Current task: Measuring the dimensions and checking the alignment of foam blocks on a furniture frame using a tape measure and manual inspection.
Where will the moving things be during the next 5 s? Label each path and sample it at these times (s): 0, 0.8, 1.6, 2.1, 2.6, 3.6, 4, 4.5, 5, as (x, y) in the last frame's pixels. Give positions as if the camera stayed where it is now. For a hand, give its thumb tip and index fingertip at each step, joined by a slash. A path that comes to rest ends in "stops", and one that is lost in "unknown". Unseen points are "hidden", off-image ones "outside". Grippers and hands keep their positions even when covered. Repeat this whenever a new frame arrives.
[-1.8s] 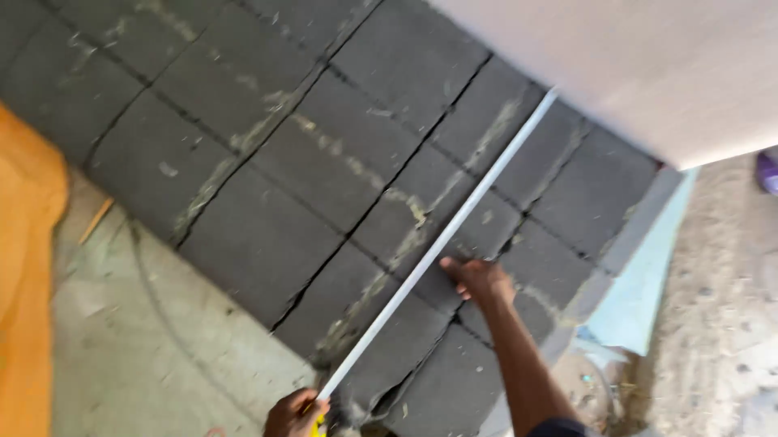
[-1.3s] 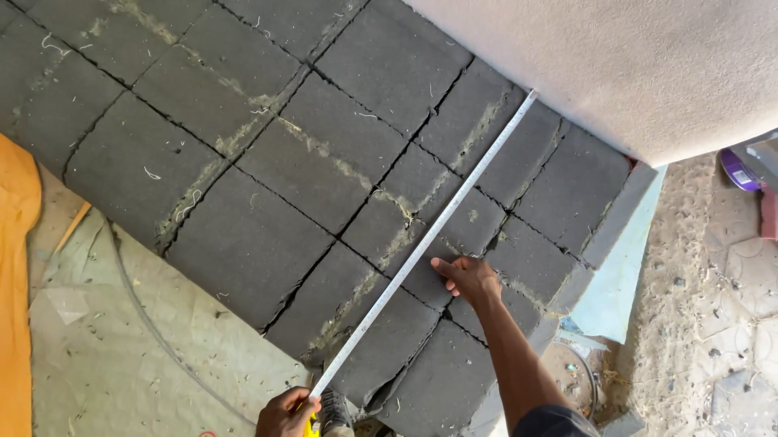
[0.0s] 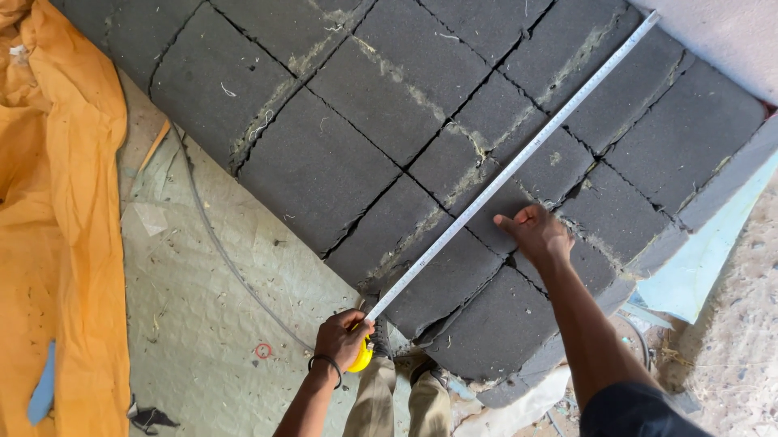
yellow tape measure: (359, 354) (358, 356) (361, 351) (363, 346) (362, 342) (362, 344) (365, 353) (364, 370) (407, 340)
left hand: (372, 322)/(371, 326) (370, 321)/(371, 327) (368, 321)/(372, 324) (370, 319)/(373, 323) (369, 321)/(373, 322) (370, 319)/(373, 321) (375, 326)/(376, 332) (374, 340)/(376, 348) (417, 307)/(411, 300)
right hand: (497, 217)/(518, 226) (461, 297)/(488, 255) (461, 294)/(486, 255) (472, 270)/(488, 254) (474, 266)/(488, 253) (474, 265)/(488, 254) (489, 245)/(491, 244) (537, 176)/(565, 136) (513, 189)/(554, 142)

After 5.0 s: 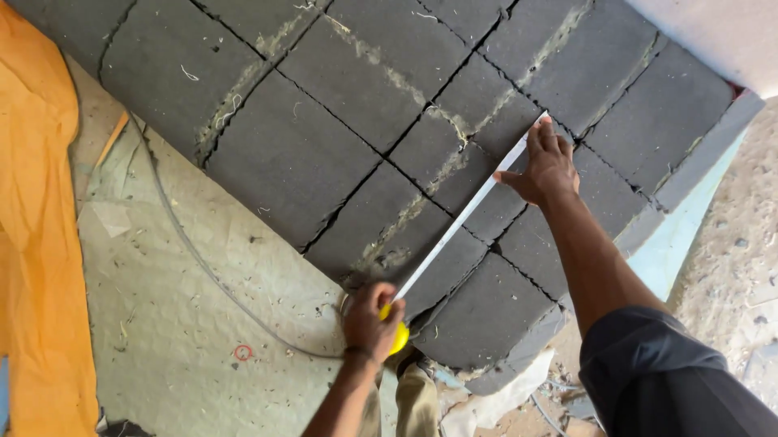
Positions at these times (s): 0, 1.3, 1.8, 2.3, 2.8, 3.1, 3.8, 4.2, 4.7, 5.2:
yellow tape measure: (394, 334) (450, 265) (426, 257) (134, 87) (308, 140) (416, 143) hidden hidden hidden hidden
left hand: (403, 299)/(396, 293) (452, 224)/(446, 230) (439, 210)/(435, 216) (181, 50)/(193, 68) (324, 60)/(320, 89) (314, 38)/(317, 38) outside outside outside outside
right hand: (497, 175)/(535, 126) (445, 283)/(470, 256) unknown

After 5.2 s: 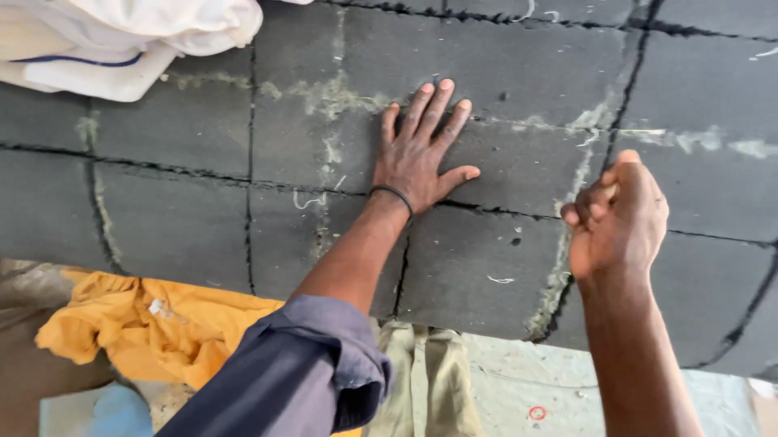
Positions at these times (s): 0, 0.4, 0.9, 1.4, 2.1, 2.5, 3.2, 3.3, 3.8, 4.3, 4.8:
left hand: (478, 172)/(465, 104) (474, 170)/(464, 108) (478, 176)/(465, 107) (450, 60)/(436, 21) (412, 41)/(404, 13) (412, 40)/(403, 8) (414, 21)/outside outside outside outside outside
right hand: (584, 182)/(586, 187) (420, 233)/(441, 210) (525, 241)/(535, 223) (467, 60)/(467, 20) (376, 20)/outside (378, 117)/(418, 128) outside outside outside outside (454, 38)/(481, 22)

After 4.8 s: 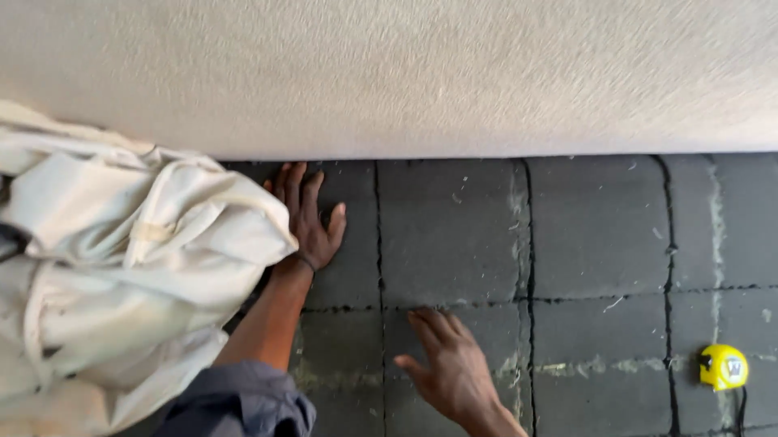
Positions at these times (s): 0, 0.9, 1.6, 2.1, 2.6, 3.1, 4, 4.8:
left hand: (341, 206)/(323, 174) (343, 206)/(324, 175) (350, 205)/(328, 173) (347, 207)/(327, 175) (390, 322)/(338, 281) (393, 317)/(341, 277) (375, 328)/(333, 283) (219, 343)/(208, 304)
right hand: (400, 344)/(417, 309) (526, 302)/(530, 304) (497, 231)/(530, 212) (531, 392)/(540, 386) (617, 291)/(626, 301) (516, 304)/(521, 324) outside/(350, 418) (171, 330)/(227, 299)

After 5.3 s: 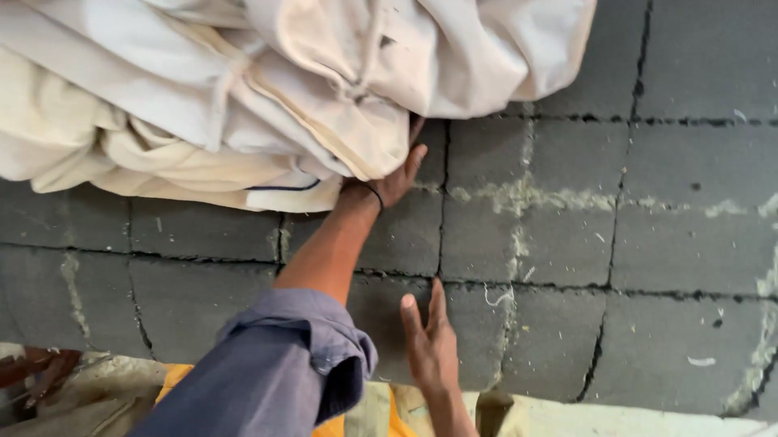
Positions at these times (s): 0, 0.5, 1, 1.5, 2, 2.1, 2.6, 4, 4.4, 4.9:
bundle of white and cream fabric: (267, 87) (267, 87) (267, 87) (267, 87) (300, 52) (293, 45) (23, 37) (103, 106) stops
left hand: (422, 159)/(421, 116) (427, 150)/(426, 113) (445, 172)/(431, 131) (378, 256)/(380, 232) (315, 221)/(293, 193) (292, 201)/(291, 187) outside (281, 113)/(272, 95) (277, 115)/(273, 95) (264, 141)/(224, 98)
right hand: (408, 297)/(440, 282) (451, 417)/(481, 408) (468, 286)/(495, 289) (413, 283)/(417, 261) (312, 89)/(391, 67) (299, 68)/(375, 47) outside (305, 147)/(329, 115) (383, 124)/(418, 117) (176, 137)/(256, 128)

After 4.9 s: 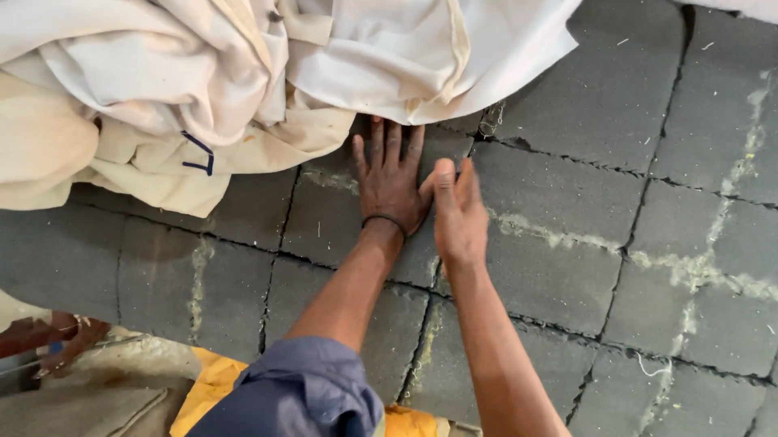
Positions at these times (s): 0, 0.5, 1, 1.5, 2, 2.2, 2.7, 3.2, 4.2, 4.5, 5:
left hand: (444, 168)/(426, 120) (441, 167)/(422, 120) (446, 166)/(423, 118) (447, 165)/(424, 115) (450, 164)/(425, 114) (452, 164)/(427, 114) (431, 187)/(407, 131) (285, 226)/(261, 185) (267, 224)/(252, 187) (265, 216)/(252, 181) (341, 180)/(324, 127)
right hand: (439, 166)/(469, 160) (414, 177)/(457, 180) (412, 265)/(438, 248) (438, 276)/(440, 268) (442, 280)/(445, 278) (440, 289)/(441, 288) (487, 335)/(496, 299) (328, 319)/(351, 264) (406, 321)/(417, 283) (330, 251)/(336, 211) (343, 234)/(350, 177)

